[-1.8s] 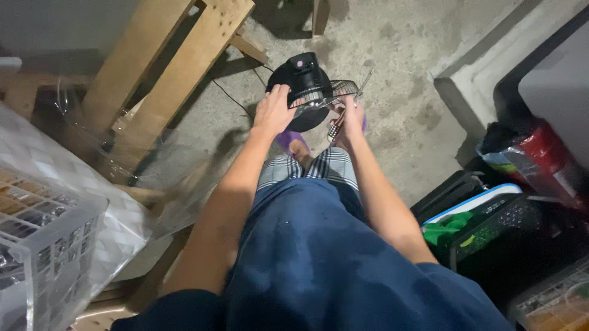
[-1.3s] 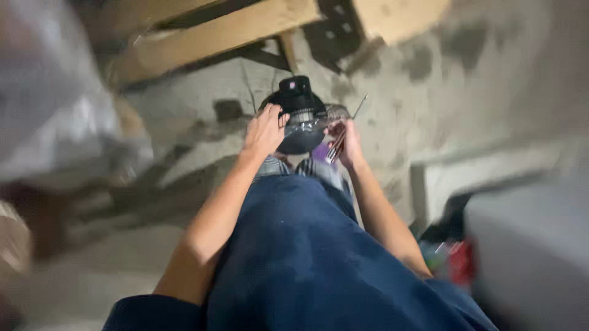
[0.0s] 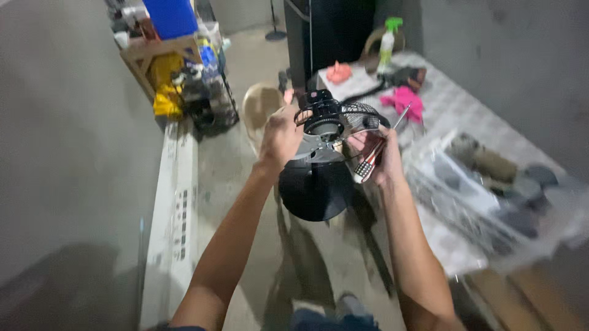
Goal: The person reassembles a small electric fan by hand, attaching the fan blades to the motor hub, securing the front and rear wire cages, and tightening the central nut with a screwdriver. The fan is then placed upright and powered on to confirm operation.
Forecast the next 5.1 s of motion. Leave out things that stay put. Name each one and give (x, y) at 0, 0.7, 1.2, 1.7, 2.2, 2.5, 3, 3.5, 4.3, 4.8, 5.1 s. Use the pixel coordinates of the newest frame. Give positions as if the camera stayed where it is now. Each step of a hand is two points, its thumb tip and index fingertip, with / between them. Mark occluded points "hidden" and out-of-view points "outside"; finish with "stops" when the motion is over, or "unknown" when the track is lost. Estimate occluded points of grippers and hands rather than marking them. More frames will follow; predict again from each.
black electric fan: (319, 147) (303, 76) (301, 81) (307, 83) (310, 82) (303, 81) (305, 82) (306, 81) stops
screwdriver with red and white handle: (375, 154) (339, 86) (334, 85) (340, 87) (337, 90) (330, 96) (326, 96) (321, 95) (319, 90) (319, 92) (342, 102)
left hand: (302, 118)/(299, 117) (298, 41)/(296, 36) (306, 86)/(298, 82) (311, 82)/(310, 84) (315, 86)/(311, 87) (311, 88)/(310, 90) (314, 85)/(309, 86) (310, 82)/(305, 85) (308, 75)/(305, 80) (308, 80)/(304, 88) (307, 77)/(305, 81)
right hand: (383, 126)/(362, 135) (346, 64)/(330, 73) (346, 61)/(331, 69) (349, 62)/(333, 73) (345, 70)/(335, 73) (325, 83)/(324, 79) (322, 85)/(326, 81) (315, 85)/(322, 81) (314, 77)/(318, 75) (311, 80)/(316, 76) (330, 114)/(328, 106)

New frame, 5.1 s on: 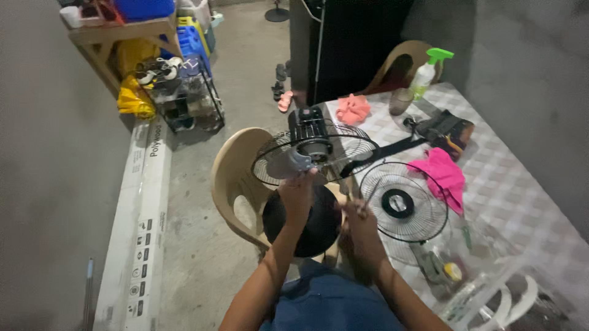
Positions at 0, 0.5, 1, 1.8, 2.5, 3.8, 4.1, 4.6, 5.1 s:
screwdriver with red and white handle: (363, 208) (362, 258) (355, 162) (346, 147) (345, 140) (330, 148) (341, 143) stops
right hand: (343, 225)/(341, 210) (358, 269)/(353, 249) (350, 174)/(374, 144) (345, 158)/(359, 120) (342, 148)/(356, 113) (328, 156)/(326, 126) (334, 145)/(349, 111) (352, 155)/(349, 104) (332, 139)/(341, 107)

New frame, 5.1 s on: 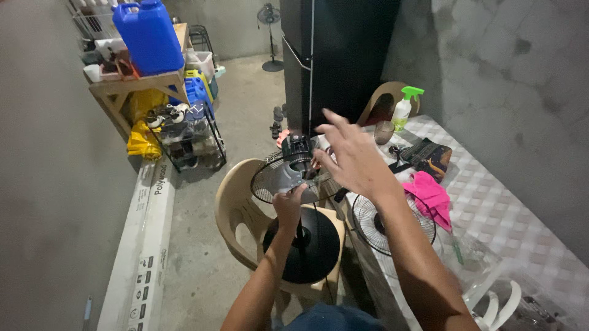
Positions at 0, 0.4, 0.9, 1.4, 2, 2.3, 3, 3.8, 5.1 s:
screwdriver with red and white handle: (321, 158) (321, 160) (330, 160) (328, 164) (335, 176) (339, 180) (339, 181) (347, 181) (345, 233)
right hand: (313, 153)/(317, 128) (317, 168)/(313, 131) (324, 157)/(352, 152) (323, 161)/(336, 149) (352, 178)/(340, 168) (350, 187)/(347, 175) (359, 183)/(342, 173) (347, 184)/(369, 183) (351, 246)/(348, 242)

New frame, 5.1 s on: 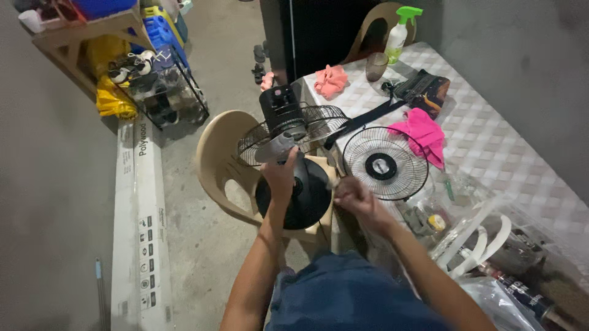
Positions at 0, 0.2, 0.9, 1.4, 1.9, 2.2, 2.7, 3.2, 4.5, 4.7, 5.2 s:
screwdriver with red and white handle: (335, 184) (322, 174) (332, 133) (331, 131) (326, 132) (319, 132) (321, 132) (321, 133) (323, 133) stops
left hand: (295, 148)/(289, 147) (293, 150)/(289, 151) (296, 147)/(290, 146) (296, 147)/(290, 146) (297, 148)/(290, 146) (296, 147)/(289, 146) (294, 148)/(290, 149) (294, 150)/(289, 147) (291, 150)/(287, 152) (290, 149)/(286, 157) (290, 150)/(284, 161)
right hand: (342, 197)/(339, 193) (330, 183)/(323, 176) (353, 138)/(336, 126) (351, 134)/(335, 125) (348, 134)/(331, 125) (337, 136)/(326, 126) (329, 136)/(333, 123) (327, 141)/(346, 131) (328, 134)/(343, 123) (327, 130)/(345, 123) (327, 123)/(344, 118)

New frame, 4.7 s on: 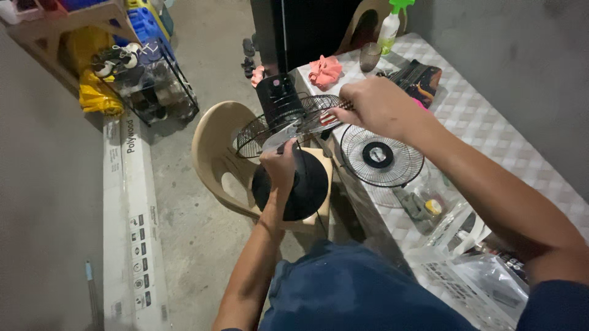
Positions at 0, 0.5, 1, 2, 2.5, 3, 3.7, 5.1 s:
black electric fan: (287, 130) (287, 129) (290, 127) (288, 129) (291, 130) (291, 130) (291, 130) (329, 293)
screwdriver with red and white handle: (330, 116) (334, 113) (378, 159) (319, 132) (344, 190) (403, 224) (416, 200) (416, 200)
left hand: (291, 137)/(287, 146) (291, 138)/(285, 150) (296, 137)/(289, 137) (296, 138)/(288, 137) (298, 171)/(280, 161) (364, 242)/(367, 238) (309, 218)/(303, 209) (278, 248)/(284, 247)
right hand: (333, 113)/(350, 106) (334, 107)/(349, 102) (378, 175)/(374, 163) (298, 136)/(303, 133) (331, 190)/(330, 193) (385, 243)/(405, 226) (371, 205)/(384, 192) outside/(357, 330)

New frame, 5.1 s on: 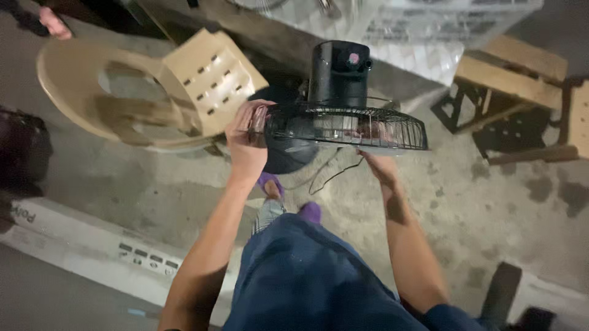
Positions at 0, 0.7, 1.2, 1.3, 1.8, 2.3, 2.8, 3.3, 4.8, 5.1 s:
black electric fan: (327, 120) (307, 163) (263, 164) (258, 159) (265, 158) (273, 155) stops
round wire front fan grille: (267, 4) (267, 4) (267, 4) (267, 4) (267, 4) (267, 4) (253, 50) (285, 120) (285, 188) (316, 173)
left hand: (264, 114)/(268, 108) (259, 163)/(260, 157) (231, 186)/(230, 180) (230, 183)/(228, 176) (259, 186)/(250, 170) (250, 112)/(242, 108) (186, 99)/(207, 87) (229, 157)/(243, 145) (230, 207)/(237, 202) (253, 213)/(261, 202)
right hand: (354, 143)/(360, 133) (350, 157)/(346, 153) (298, 145)/(290, 148) (293, 144)/(286, 143) (304, 154)/(306, 142) (285, 15)/(276, 31) (297, 64)/(297, 54) (341, 149)/(341, 131) (362, 195)/(358, 181) (377, 168)/(373, 160)

